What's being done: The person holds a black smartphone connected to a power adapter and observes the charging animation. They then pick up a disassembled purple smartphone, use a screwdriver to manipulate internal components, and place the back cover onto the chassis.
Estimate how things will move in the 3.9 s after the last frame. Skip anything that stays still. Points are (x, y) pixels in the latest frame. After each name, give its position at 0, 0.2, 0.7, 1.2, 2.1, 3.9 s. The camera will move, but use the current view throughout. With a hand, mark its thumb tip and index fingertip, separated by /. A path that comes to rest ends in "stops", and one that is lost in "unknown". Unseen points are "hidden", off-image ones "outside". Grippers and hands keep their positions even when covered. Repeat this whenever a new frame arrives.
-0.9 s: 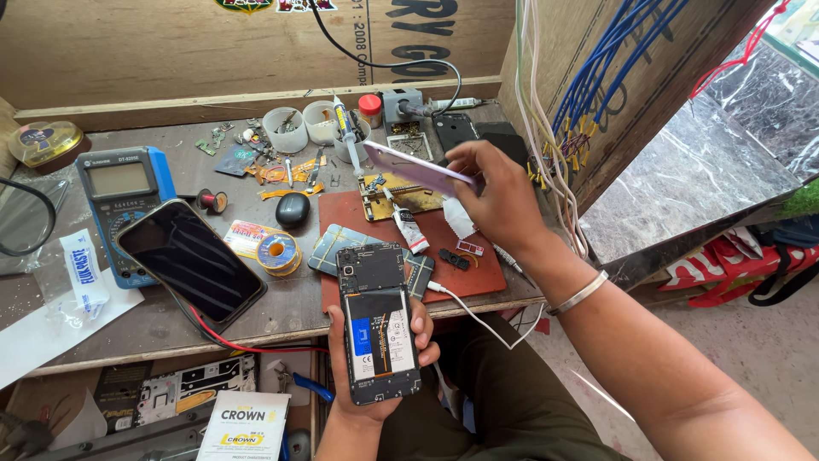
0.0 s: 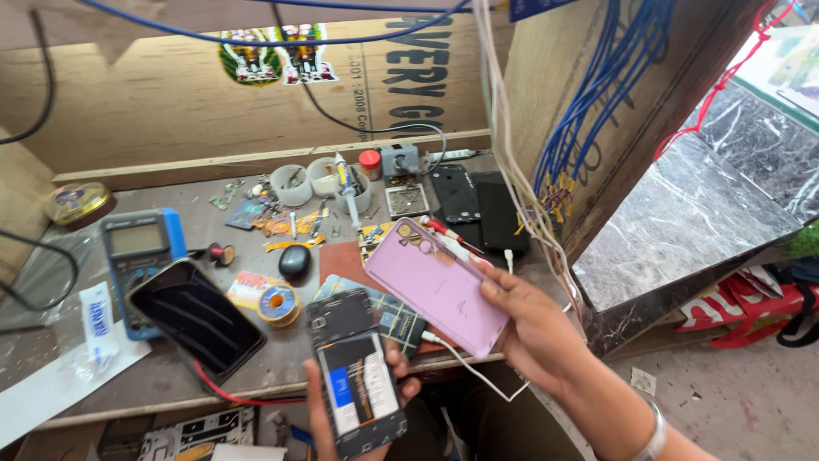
disassembled smartphone with exposed battery: (357, 373) (341, 376) (353, 365) (373, 330) (385, 342) hidden
purple phone back cover: (438, 287) (455, 302) (487, 310) (461, 319) (442, 301) (384, 322)
left hand: (300, 361)/(369, 330) (280, 369)/(351, 327) (299, 364)/(346, 315) (332, 322)/(353, 283) (331, 321)/(348, 275) (337, 292)/(371, 260)
right hand: (485, 283)/(462, 264) (528, 313)/(491, 284) (564, 335)/(507, 295) (518, 327)/(442, 299) (462, 349)/(465, 296) unknown

